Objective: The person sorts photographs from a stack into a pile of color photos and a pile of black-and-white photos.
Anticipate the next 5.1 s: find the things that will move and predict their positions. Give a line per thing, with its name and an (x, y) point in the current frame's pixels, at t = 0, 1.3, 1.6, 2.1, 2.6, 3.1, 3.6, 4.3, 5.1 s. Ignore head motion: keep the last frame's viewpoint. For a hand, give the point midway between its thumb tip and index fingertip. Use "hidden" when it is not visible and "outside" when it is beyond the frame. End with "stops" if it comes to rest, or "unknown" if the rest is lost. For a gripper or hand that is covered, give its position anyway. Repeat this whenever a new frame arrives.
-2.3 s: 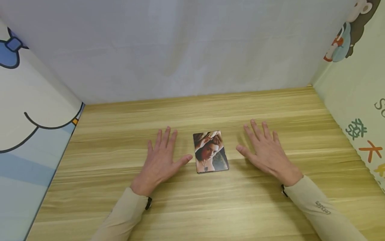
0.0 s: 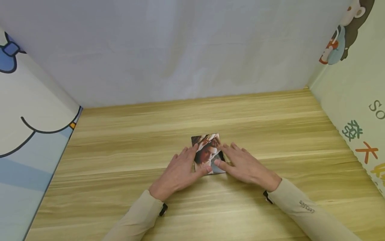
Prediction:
portrait photo of a young man: (208, 154) (209, 153) (209, 153) (209, 154) (209, 154) (209, 153) (210, 151) (215, 144) (236, 137)
right hand: (214, 151) (215, 149) (217, 148) (214, 148) (213, 149) (213, 149) (217, 143) (226, 139) (246, 135)

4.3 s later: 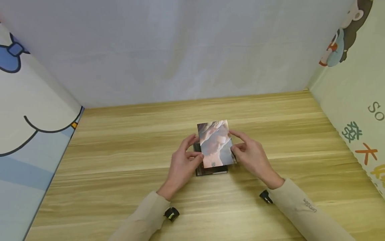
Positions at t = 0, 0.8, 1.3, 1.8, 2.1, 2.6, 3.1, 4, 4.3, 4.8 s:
portrait photo of a young man: (215, 144) (236, 138) (244, 137) (248, 140) (248, 142) (248, 145) (246, 144) (250, 149) stops
left hand: (197, 143) (217, 141) (224, 139) (228, 142) (229, 144) (232, 147) (231, 149) (236, 145) (225, 143) (199, 140)
right hand: (226, 139) (246, 136) (253, 136) (256, 137) (256, 138) (255, 141) (252, 141) (257, 140) (255, 137) (244, 140)

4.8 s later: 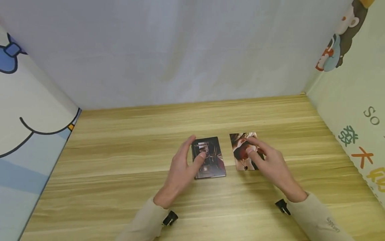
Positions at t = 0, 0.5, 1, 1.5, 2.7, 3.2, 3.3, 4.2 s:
left hand: (197, 142) (193, 148) (194, 153) (196, 156) (198, 158) (198, 158) (198, 158) (191, 154)
right hand: (242, 142) (229, 149) (221, 152) (217, 154) (213, 158) (213, 158) (214, 158) (215, 153)

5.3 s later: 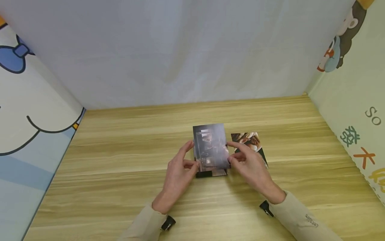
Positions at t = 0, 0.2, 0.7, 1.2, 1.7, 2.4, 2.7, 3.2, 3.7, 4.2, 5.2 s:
dark photo of a vintage car: (211, 147) (213, 145) (215, 143) (221, 141) (229, 139) (240, 138) (246, 137) (250, 139) (252, 141) (252, 143) (250, 148)
left hand: (193, 150) (193, 149) (196, 148) (201, 146) (210, 146) (221, 144) (226, 145) (231, 146) (233, 147) (233, 148) (234, 150)
right hand: (224, 149) (225, 148) (229, 147) (234, 144) (242, 143) (253, 140) (258, 141) (262, 141) (262, 141) (261, 143) (258, 146)

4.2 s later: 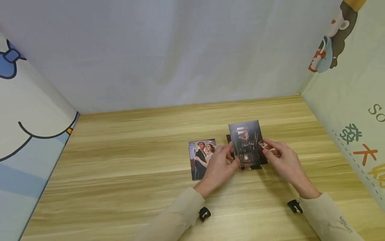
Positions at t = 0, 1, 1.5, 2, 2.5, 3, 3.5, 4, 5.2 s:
dark photo of a vintage car: (248, 143) (246, 148) (246, 150) stops
left hand: (230, 149) (230, 151) (230, 152) (230, 151) (229, 158) (229, 158) (229, 158) (229, 147) (200, 149)
right hand: (257, 143) (254, 146) (253, 148) (252, 148) (252, 148) (251, 149) (252, 149) (252, 144) (235, 145)

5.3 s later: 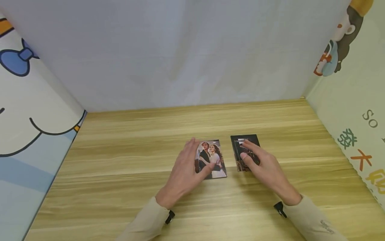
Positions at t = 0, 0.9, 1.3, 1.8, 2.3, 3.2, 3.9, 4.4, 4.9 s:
left hand: (203, 150) (195, 155) (194, 157) (195, 159) (197, 160) (198, 161) (193, 155) stops
right hand: (237, 147) (222, 154) (219, 156) (216, 159) (214, 160) (212, 161) (214, 157) (217, 154) (218, 153)

